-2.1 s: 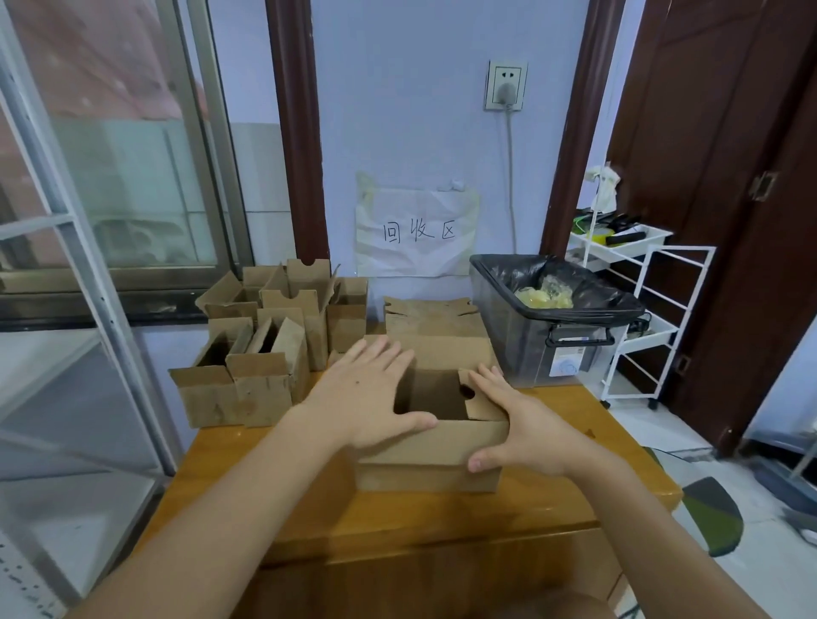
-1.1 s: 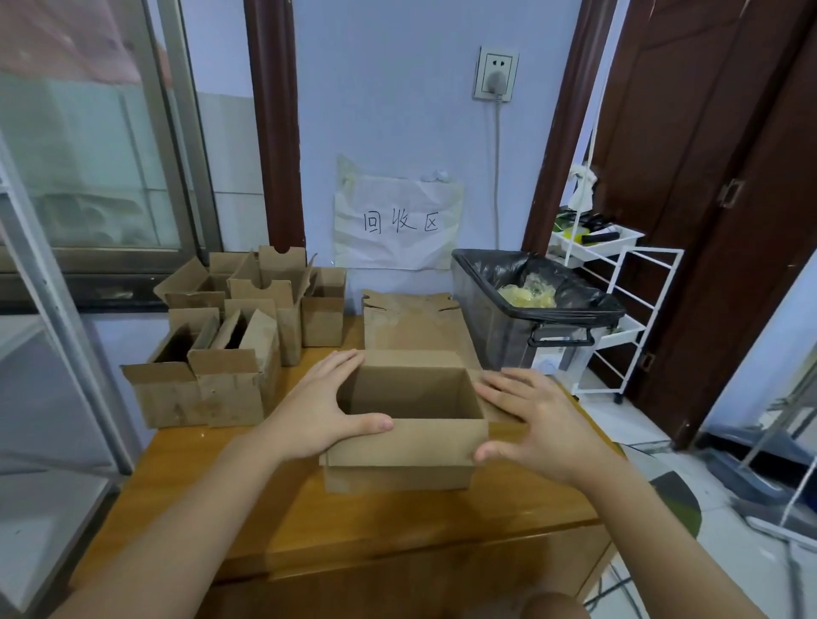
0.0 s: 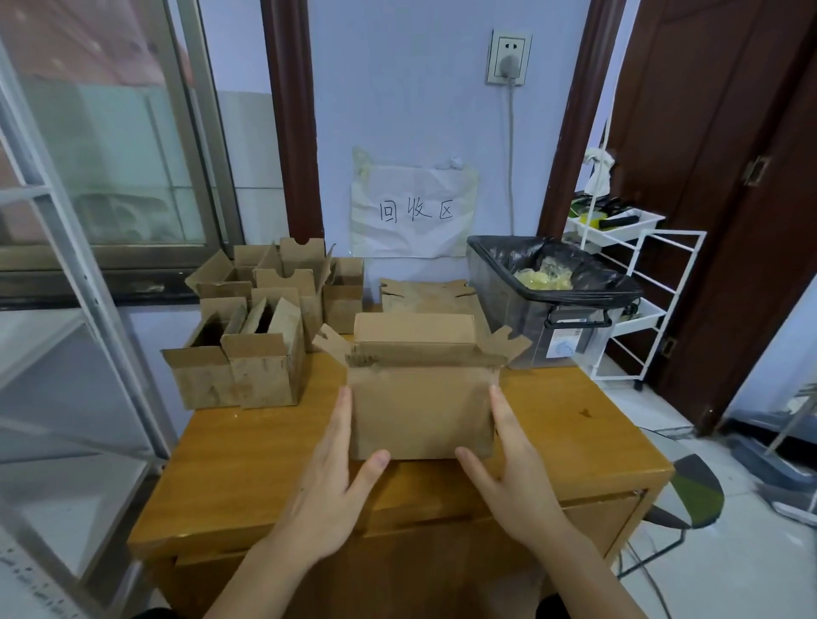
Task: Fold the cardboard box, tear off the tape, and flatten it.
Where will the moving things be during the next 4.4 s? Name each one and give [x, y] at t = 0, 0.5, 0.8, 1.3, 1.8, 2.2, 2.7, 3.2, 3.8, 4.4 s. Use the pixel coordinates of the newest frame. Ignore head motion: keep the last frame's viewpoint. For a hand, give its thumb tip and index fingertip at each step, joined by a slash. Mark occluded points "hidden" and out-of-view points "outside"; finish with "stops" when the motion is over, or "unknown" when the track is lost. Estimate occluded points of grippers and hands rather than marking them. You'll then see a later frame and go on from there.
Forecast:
brown cardboard box: [421, 389] [419, 368] [413, 376] [410, 417] [390, 422] [369, 416] stops
clear yellowish packing tape: hidden [419, 330] [412, 345] [407, 371] [389, 379] [367, 370] [369, 373] stops
left hand: [391, 447]/[343, 383] [401, 434]/[331, 323] [371, 407]/[356, 351] [370, 420]/[368, 380] [352, 438]/[360, 404] [380, 437]/[367, 399] [380, 456]/[367, 403] [380, 445]/[364, 402] [372, 453]/[354, 390] [380, 435]/[342, 387]
right hand: [456, 450]/[497, 379] [477, 383]/[515, 322] [471, 381]/[495, 332] [453, 404]/[455, 375] [438, 389]/[439, 342] [399, 427]/[376, 401] [384, 470]/[390, 405] [385, 452]/[390, 408] [384, 456]/[389, 405] [380, 452]/[397, 403]

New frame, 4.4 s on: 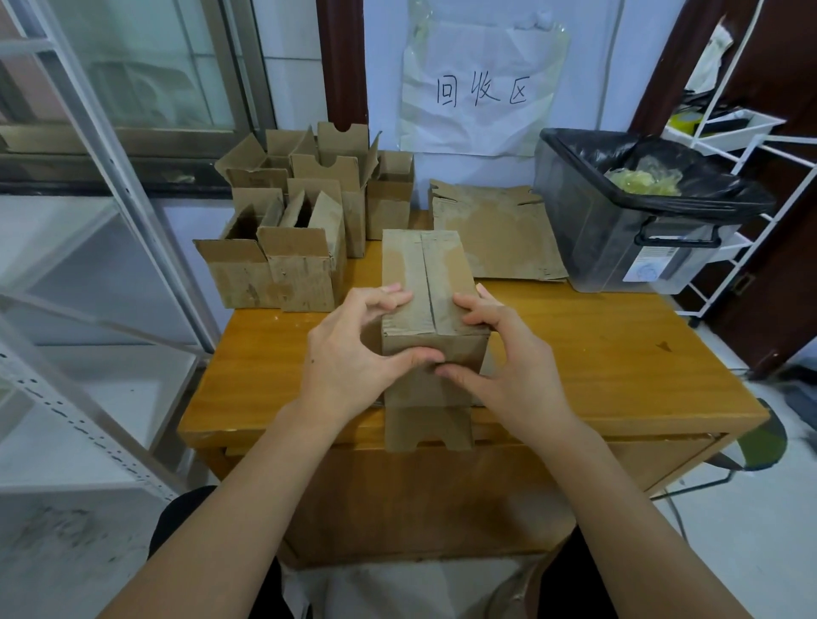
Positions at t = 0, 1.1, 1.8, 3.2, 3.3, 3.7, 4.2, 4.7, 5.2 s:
brown cardboard box: [429, 329] [422, 329] [423, 329] [426, 333] [425, 332] [425, 316] [429, 302] [437, 317] [438, 349]
clear yellowish packing tape: [426, 283] [422, 283] [424, 282] [426, 284] [426, 284] [434, 273] [430, 271] [435, 270] [389, 319]
left hand: [441, 352]/[400, 293] [430, 372]/[404, 305] [433, 385]/[405, 306] [435, 379]/[405, 304] [434, 380]/[406, 303] [416, 349]/[402, 282] [462, 351]/[384, 274] [462, 353]/[387, 268] [424, 383]/[396, 280]
right hand: [439, 370]/[461, 317] [435, 356]/[438, 349] [437, 340]/[443, 323] [446, 347]/[455, 324] [444, 344]/[447, 322] [428, 327]/[420, 318] [414, 327]/[401, 325] [426, 303]/[405, 304] [390, 317]/[370, 303]

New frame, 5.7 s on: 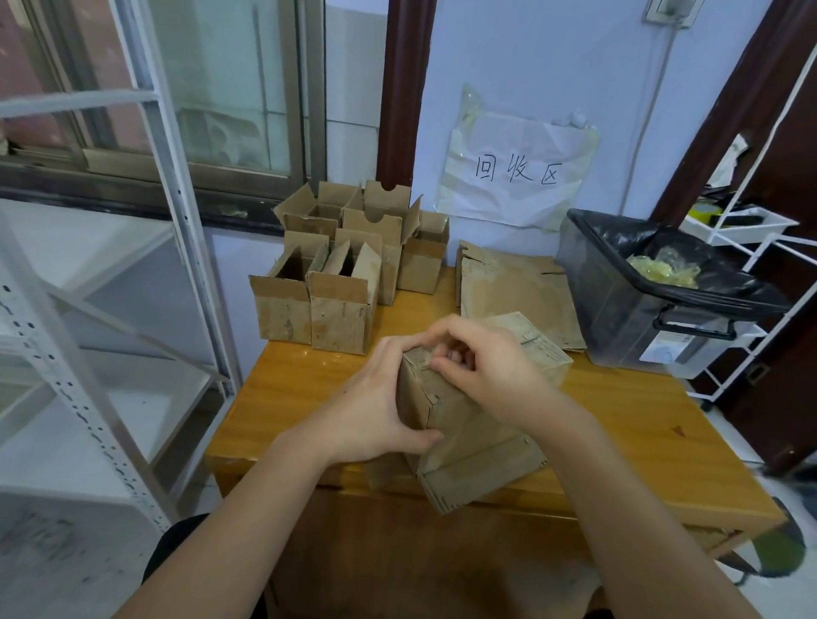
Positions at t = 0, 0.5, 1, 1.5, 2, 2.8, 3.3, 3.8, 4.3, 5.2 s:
clear yellowish packing tape: [428, 360] [451, 350] [444, 354] [437, 353] [461, 350] [481, 342] [480, 344] [503, 332] [474, 351] [505, 350]
left hand: [446, 439]/[429, 336] [446, 438]/[429, 330] [477, 389]/[431, 334] [473, 389]/[430, 335] [476, 391]/[431, 338] [489, 398]/[445, 325] [485, 397]/[443, 324] [482, 400]/[445, 331] [466, 406]/[448, 320] [505, 407]/[463, 317]
right hand: [433, 364]/[426, 354] [454, 364]/[446, 327] [434, 349]/[435, 336] [434, 348]/[423, 349] [479, 340]/[463, 311] [489, 345]/[490, 337] [463, 354]/[469, 324] [519, 335]/[510, 325] [473, 350]/[471, 335] [525, 324]/[526, 295]

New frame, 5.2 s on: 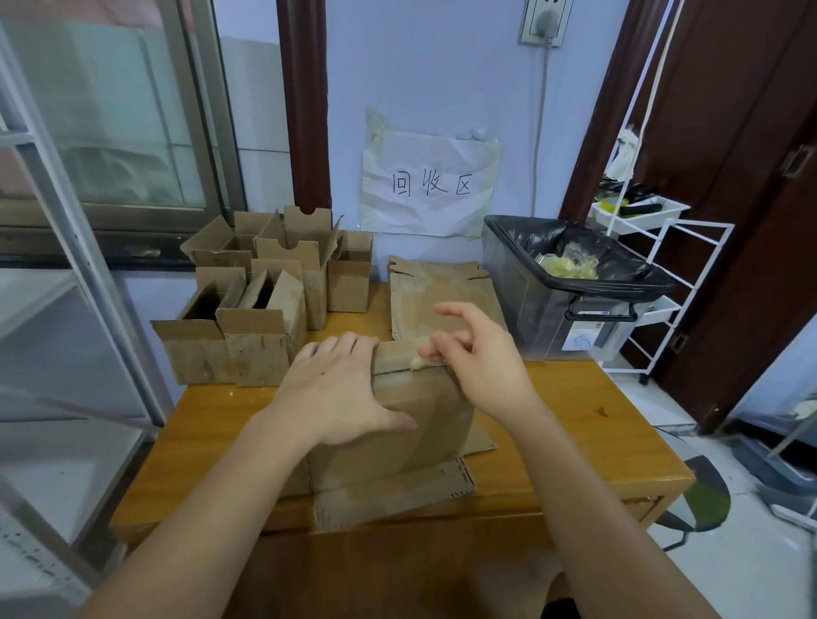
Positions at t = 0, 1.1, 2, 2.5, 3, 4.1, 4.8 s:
brown cardboard box: [389, 428] [383, 431] [366, 427] [368, 427] [367, 422] [363, 424] [359, 428]
clear yellowish packing tape: [420, 362] hidden hidden hidden [369, 328] stops
left hand: [425, 420]/[382, 334] [396, 407]/[373, 339] [377, 422]/[362, 349] [355, 458]/[355, 363] [366, 460]/[358, 390] [360, 478]/[353, 389] [359, 484]/[351, 388]
right hand: [435, 335]/[434, 306] [374, 377]/[408, 327] [379, 380]/[383, 365] [381, 415]/[382, 372] [397, 408]/[393, 390] [352, 474]/[375, 413] [382, 425]/[374, 408]

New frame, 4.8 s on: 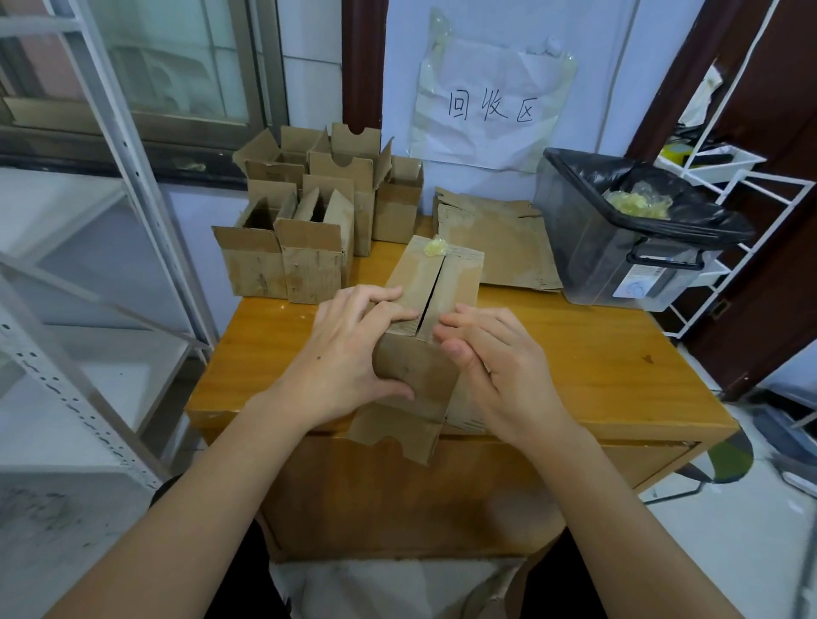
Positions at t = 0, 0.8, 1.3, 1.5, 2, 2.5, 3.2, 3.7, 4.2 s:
brown cardboard box: [421, 342] [425, 338] [434, 332] [439, 343] [432, 352] [430, 349] [424, 354] [436, 348] [428, 349]
clear yellowish packing tape: [437, 249] [436, 247] [438, 244] [462, 253] [481, 264] [436, 307] [420, 306] [462, 285] [424, 295]
left hand: [415, 395]/[413, 305] [417, 395]/[414, 303] [477, 356]/[420, 310] [452, 374]/[420, 316] [412, 365]/[410, 301] [408, 366]/[407, 301] [460, 339]/[415, 283] stops
right hand: [451, 337]/[437, 324] [432, 349]/[437, 346] [427, 332]/[440, 324] [431, 319]/[439, 318] [421, 316]/[421, 320] [427, 314]/[456, 305] [425, 306]/[420, 307] [470, 290]/[474, 283] [433, 294]/[419, 284]

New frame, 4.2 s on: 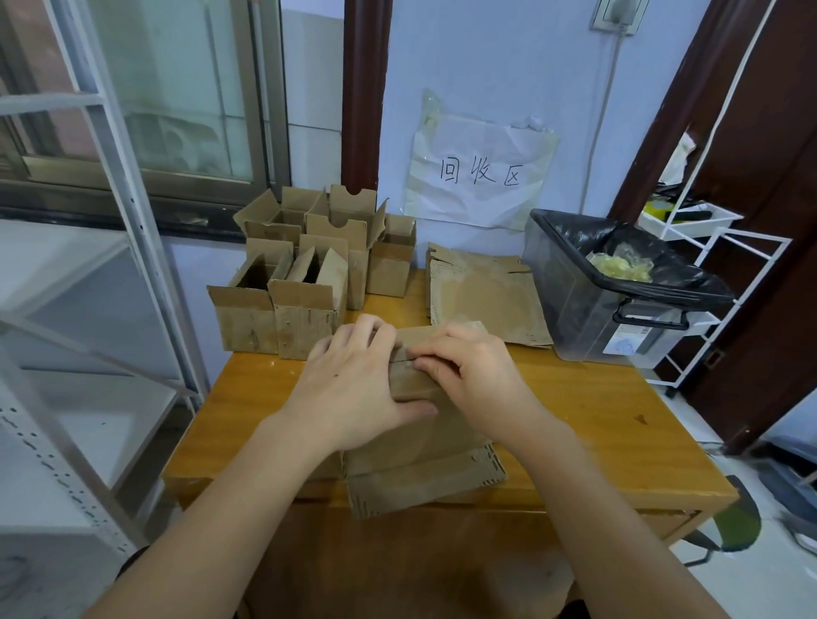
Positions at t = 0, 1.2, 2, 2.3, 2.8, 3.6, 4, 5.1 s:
brown cardboard box: [415, 415] [427, 410] [424, 408] [427, 409] [429, 408] [431, 412] [428, 412] [419, 415]
clear yellowish packing tape: [411, 360] [455, 346] [467, 333] [476, 336] [461, 340] [485, 337] [472, 349] [475, 351]
left hand: [442, 402]/[403, 339] [445, 404]/[404, 339] [442, 404]/[402, 340] [445, 403]/[406, 339] [446, 404]/[405, 340] [447, 403]/[405, 341] [447, 405]/[406, 343] [501, 414]/[461, 341]
right hand: [421, 359]/[407, 348] [467, 346]/[454, 334] [474, 344]/[480, 348] [505, 334]/[497, 314] [481, 344]/[454, 331] [481, 342]/[477, 341] [477, 348]/[466, 355] [475, 357]/[481, 349]

